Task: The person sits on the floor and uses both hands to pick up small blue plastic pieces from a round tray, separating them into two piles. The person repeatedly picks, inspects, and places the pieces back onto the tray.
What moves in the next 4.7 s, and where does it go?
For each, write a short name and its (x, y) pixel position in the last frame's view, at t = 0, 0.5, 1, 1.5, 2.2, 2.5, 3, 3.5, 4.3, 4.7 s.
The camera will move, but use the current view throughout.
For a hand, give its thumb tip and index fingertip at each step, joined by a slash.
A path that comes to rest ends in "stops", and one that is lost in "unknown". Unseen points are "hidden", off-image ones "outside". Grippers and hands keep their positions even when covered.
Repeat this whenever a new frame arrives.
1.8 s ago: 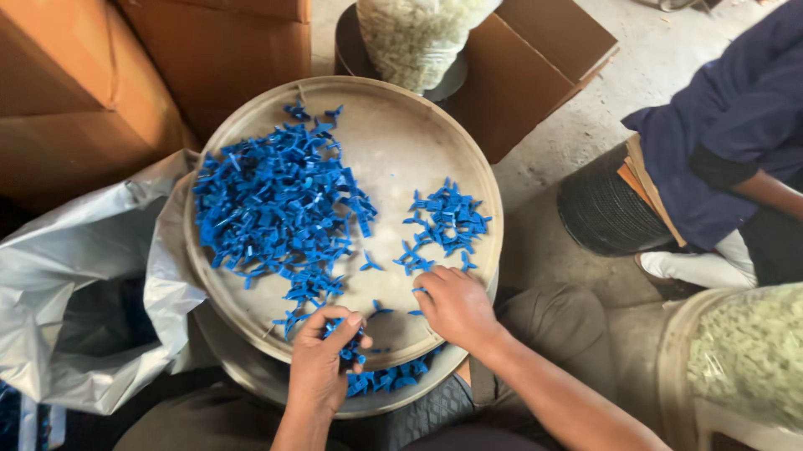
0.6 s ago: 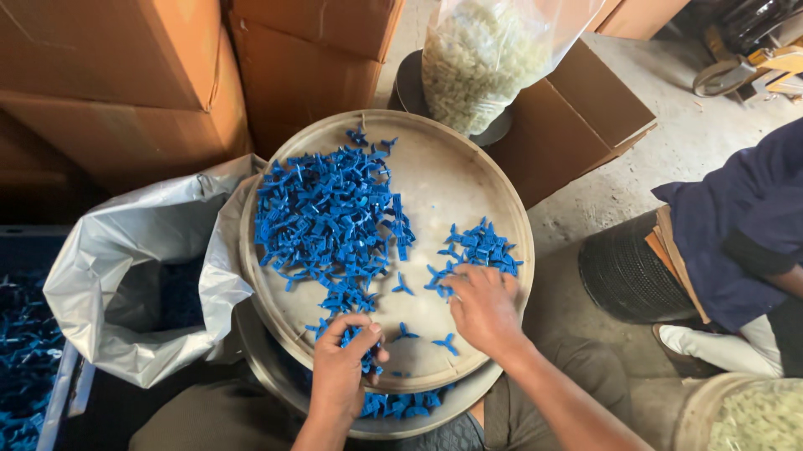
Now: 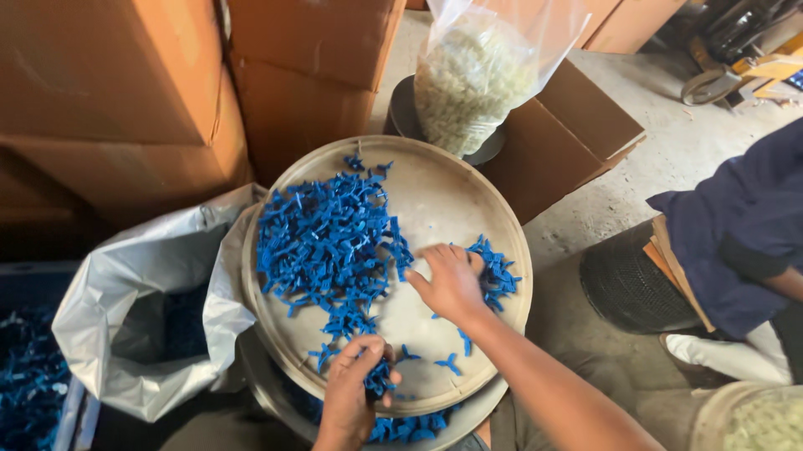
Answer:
handful of blue plastic pieces: (378, 377) (378, 373) (369, 357) (373, 365) (370, 372) (365, 369) (354, 363) (364, 363) (347, 367) (157, 325)
small clump of blue plastic pieces: (400, 253) (414, 300) (413, 367) (419, 344) (423, 343) (419, 337) (408, 343) (410, 349) hidden hidden
left hand: (375, 346)/(384, 347) (389, 354)/(389, 351) (390, 350)/(390, 355) (394, 355)/(376, 325) (373, 346)/(374, 336) (372, 344)/(368, 336) (351, 341)/(345, 322) (392, 351)/(386, 359) (342, 339)/(337, 330) (131, 299)/(122, 295)
right hand: (411, 278)/(419, 259) (414, 330)/(422, 318) (406, 375)/(409, 361) (414, 367)/(421, 359) (450, 324)/(422, 310) (439, 338)/(419, 312) (447, 323)/(442, 310) (416, 352)/(408, 341) (408, 381)/(399, 354) (440, 361)/(436, 349)

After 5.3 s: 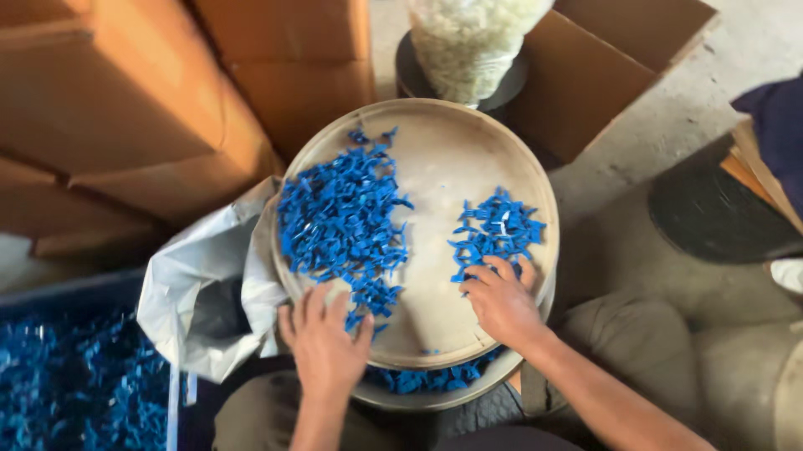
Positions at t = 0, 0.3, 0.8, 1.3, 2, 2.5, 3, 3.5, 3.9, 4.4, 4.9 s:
handful of blue plastic pieces: hidden hidden hidden hidden (378, 302) (390, 295) (412, 288) (430, 300) (389, 285) (393, 298) hidden
small pile of blue plastic pieces: (498, 233) (512, 230) (510, 201) stops
left hand: (366, 318)/(339, 293) (399, 319)/(370, 279) (388, 328)/(366, 295) (421, 331)/(418, 296) (393, 298)/(391, 288) (383, 282)/(399, 272) (418, 289)/(427, 280) (433, 295)/(428, 288) (399, 283)/(396, 274) (413, 287)/(408, 278) (461, 315)/(455, 304)
right hand: (472, 299)/(463, 292) (456, 326)/(445, 298) (474, 252)/(460, 243) (459, 332)/(447, 293) (469, 304)/(470, 295) (460, 293)/(460, 279) (429, 310)/(426, 290) (450, 310)/(454, 299) (488, 264)/(489, 248) (482, 301)/(484, 289) (457, 313)/(457, 301)

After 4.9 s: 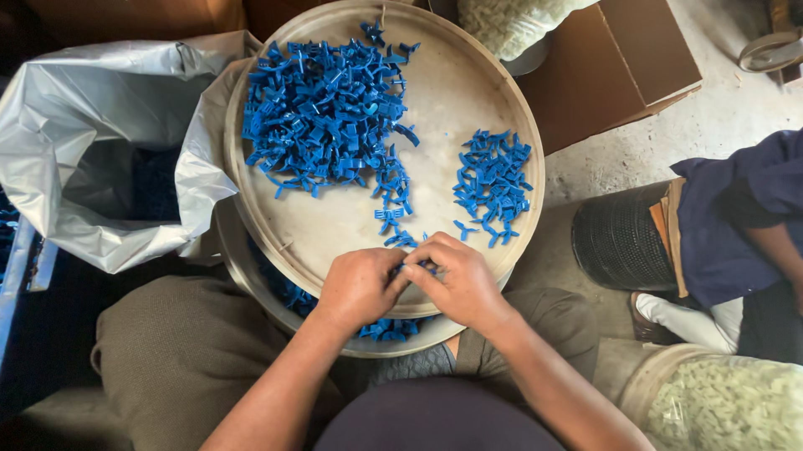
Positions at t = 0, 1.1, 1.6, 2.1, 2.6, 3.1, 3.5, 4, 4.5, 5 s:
handful of blue plastic pieces: hidden (354, 257) (372, 281) (389, 265) (369, 265) (347, 265) (377, 286) (377, 250) (329, 238) (332, 241)
left hand: (411, 274)/(406, 261) (365, 230)/(354, 234) (395, 254)/(394, 257) (397, 267)/(383, 266) (409, 286)/(405, 301) (365, 233)/(368, 226) (388, 250)/(390, 266) (394, 246)/(380, 262) (327, 209)/(326, 203) (343, 212)/(343, 212)
right hand: (412, 270)/(414, 259) (448, 262)/(451, 252) (436, 270)/(433, 258) (403, 290)/(405, 288) (419, 267)/(414, 259) (410, 252)/(412, 240) (411, 263)/(405, 253) (403, 262)/(415, 254) (417, 275)/(405, 250) (389, 284)/(393, 271)

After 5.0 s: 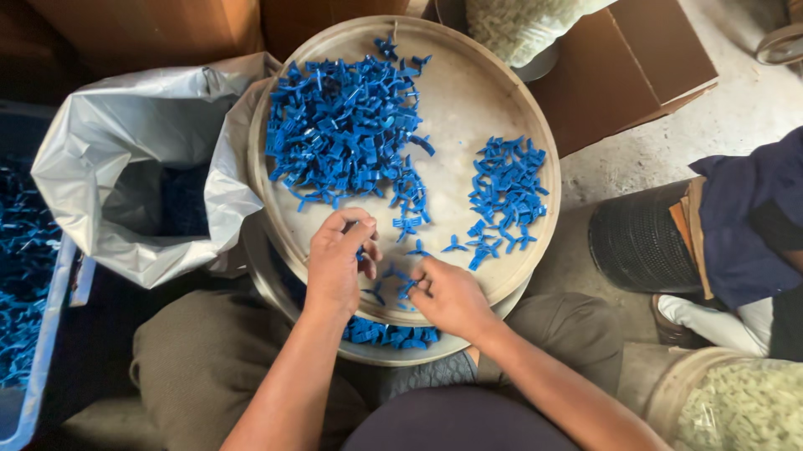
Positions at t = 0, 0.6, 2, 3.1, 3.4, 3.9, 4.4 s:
handful of blue plastic pieces: (359, 252) hidden (360, 243) (365, 243) (367, 248) (371, 257) (383, 268)
left hand: (369, 224)/(369, 224) (425, 262)/(423, 284) (371, 228)/(367, 217) (392, 231)/(388, 236) (414, 244)/(411, 260) (363, 225)/(373, 228) (394, 239)/(387, 249)
right hand: (414, 294)/(418, 281) (433, 279)/(427, 267) (445, 257)/(446, 240) (409, 263)/(419, 259) (414, 279)/(417, 270) (423, 238)/(440, 224) (432, 245)/(442, 240)

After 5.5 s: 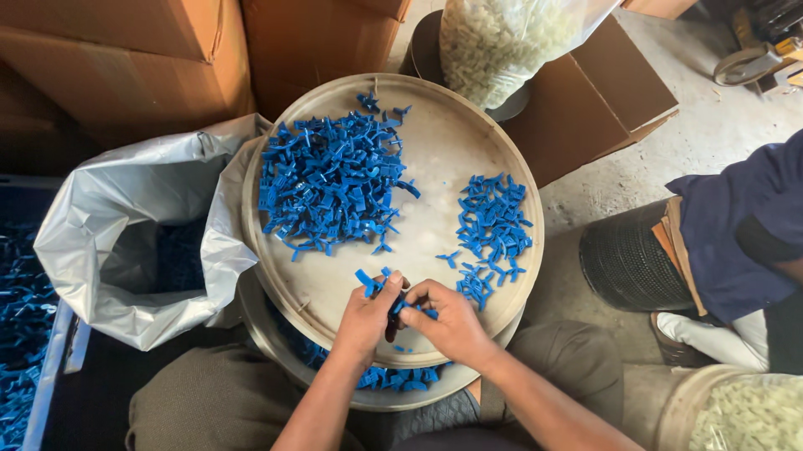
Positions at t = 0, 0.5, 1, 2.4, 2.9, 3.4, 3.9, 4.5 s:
handful of blue plastic pieces: (389, 307) (381, 309) (387, 290) (330, 274) (386, 297) (341, 281) (340, 278) (323, 280)
left hand: (396, 276)/(407, 292) (386, 277)/(394, 284) (411, 298)/(413, 302) (344, 262)/(342, 262) (407, 288)/(406, 298) (364, 272)/(359, 267) (352, 271)/(353, 265) (338, 264)/(335, 263)
right hand: (410, 314)/(412, 306) (427, 297)/(427, 290) (428, 317)/(429, 318) (385, 300)/(384, 269) (427, 327)/(416, 323) (429, 325)/(422, 312) (407, 214)/(418, 177) (401, 306)/(390, 300)

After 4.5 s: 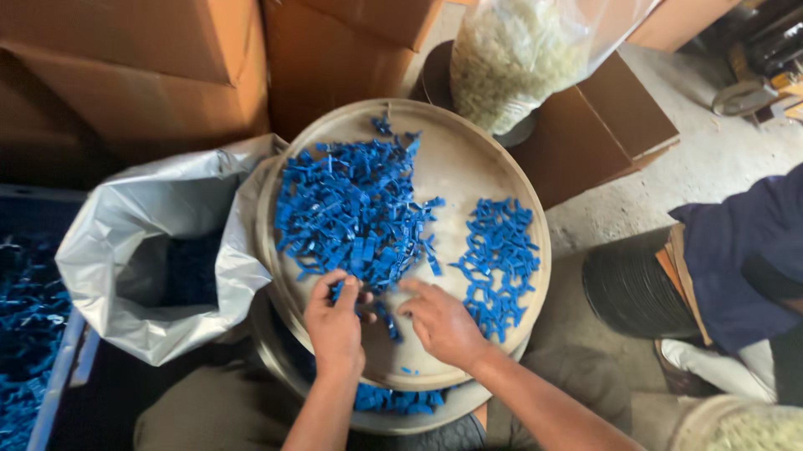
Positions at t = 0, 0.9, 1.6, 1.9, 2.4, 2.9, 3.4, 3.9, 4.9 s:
handful of blue plastic pieces: (339, 292) (353, 289) (383, 299) (353, 287) (400, 313) (383, 309) (383, 307) (387, 309) (377, 314)
left hand: (353, 276)/(351, 275) (374, 283)/(371, 281) (406, 292)/(404, 298) (371, 271)/(368, 275) (427, 310)/(423, 318) (385, 287)/(390, 287) (409, 299)/(402, 297) (407, 304)/(399, 301) (379, 290)/(377, 281)
right hand: (415, 320)/(404, 313) (456, 294)/(457, 276) (444, 308)/(438, 285) (425, 328)/(431, 306) (430, 327)/(438, 323) (417, 278)/(430, 271) (423, 309)/(428, 294) (426, 319)/(423, 319) (420, 305)/(420, 296)

